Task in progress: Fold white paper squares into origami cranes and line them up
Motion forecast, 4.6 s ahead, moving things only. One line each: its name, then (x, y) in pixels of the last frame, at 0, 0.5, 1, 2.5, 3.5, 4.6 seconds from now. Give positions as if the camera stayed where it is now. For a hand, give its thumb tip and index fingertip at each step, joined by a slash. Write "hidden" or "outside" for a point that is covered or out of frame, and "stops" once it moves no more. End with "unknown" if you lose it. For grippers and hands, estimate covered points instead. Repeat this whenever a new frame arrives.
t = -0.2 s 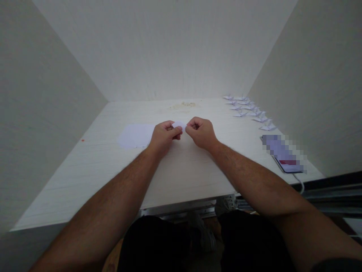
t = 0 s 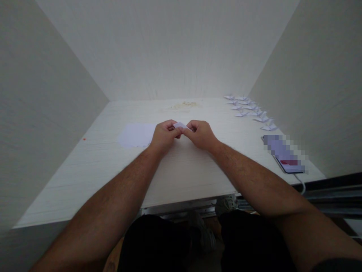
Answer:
folded white origami paper: (180, 126) (180, 124) (183, 127) (185, 131) (185, 133) (183, 129)
left hand: (184, 129)/(181, 130) (183, 127)/(179, 129) (184, 131)/(177, 123) (184, 130)/(181, 127) stops
right hand: (182, 129)/(187, 133) (182, 128)/(186, 134) (187, 127)/(187, 123) (184, 128)/(187, 127) stops

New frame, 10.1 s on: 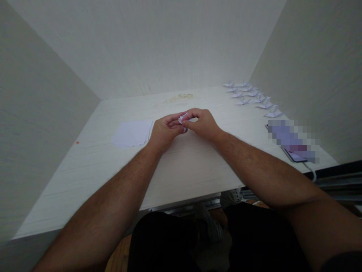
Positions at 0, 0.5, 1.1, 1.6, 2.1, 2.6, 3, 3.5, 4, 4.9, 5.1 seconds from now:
left hand: (189, 129)/(186, 115) (187, 128)/(183, 114) (187, 128)/(184, 115) (186, 130)/(185, 116) (186, 130)/(185, 119) (187, 128)/(185, 117) (188, 125)/(186, 117) (186, 125)/(184, 116) (181, 123)/(181, 116) (178, 118)/(180, 114) (178, 116)/(179, 116)
right hand: (183, 123)/(183, 122) (184, 123)/(186, 125) (185, 125)/(186, 126) (186, 124)/(188, 124) (188, 120)/(189, 121) (185, 118)/(187, 120) (187, 116)/(187, 118) (188, 117)/(187, 118) (189, 118)/(187, 118) (183, 119)/(187, 119) (181, 121)/(185, 120)

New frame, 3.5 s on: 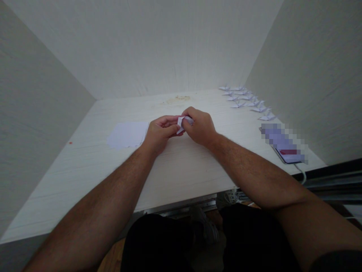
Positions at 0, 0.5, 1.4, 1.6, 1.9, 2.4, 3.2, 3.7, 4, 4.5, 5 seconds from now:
left hand: (182, 127)/(180, 118) (177, 125)/(177, 118) (174, 120)/(177, 116) (174, 118)/(176, 117) (175, 120)/(177, 120) (175, 120)/(176, 124) (180, 125)/(182, 125) (179, 124)/(178, 126) (177, 120)/(175, 122) (177, 122)/(178, 121) (178, 122)/(181, 119)
right hand: (184, 119)/(183, 120) (186, 120)/(183, 119) (179, 121)/(184, 121) (178, 123)/(181, 122) (177, 122)/(182, 122) (181, 118)/(174, 118) (186, 118)/(182, 122) (182, 121)/(179, 114) (180, 119)/(182, 116) (184, 116)/(184, 117) (187, 113)/(188, 115)

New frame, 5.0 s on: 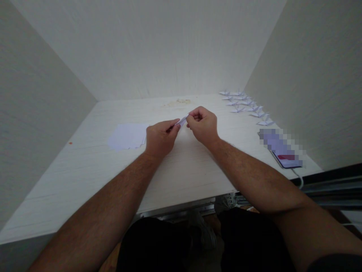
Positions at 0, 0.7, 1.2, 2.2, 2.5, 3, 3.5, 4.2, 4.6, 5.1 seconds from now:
folded white origami paper: (182, 122) (176, 124) stops
left hand: (179, 125)/(182, 123) (178, 123)/(178, 122) (177, 120)/(177, 123) (182, 129)/(181, 119) (182, 127)/(178, 126) (181, 127)/(176, 127) (180, 125)/(175, 126) (180, 124)/(172, 127) stops
right hand: (188, 117)/(189, 118) (180, 121)/(181, 120) (178, 123)/(182, 123) (179, 124)/(183, 122) (181, 123)/(183, 122) (180, 121)/(182, 119) (176, 122)/(183, 123) (178, 121)/(182, 123) (179, 119)/(182, 122) (185, 114)/(186, 118)

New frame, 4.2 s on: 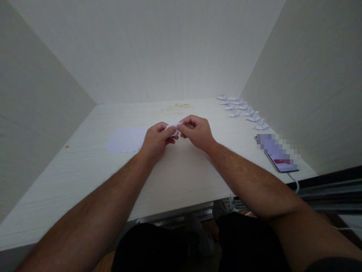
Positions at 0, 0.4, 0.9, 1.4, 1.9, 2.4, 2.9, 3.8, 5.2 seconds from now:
right hand: (176, 125)/(180, 128) (177, 124)/(180, 126) (183, 119)/(184, 123) (176, 124)/(182, 128) (178, 121)/(185, 128) (173, 125)/(184, 131) (178, 121)/(186, 129) (178, 125)/(184, 130) (179, 123)/(190, 129)

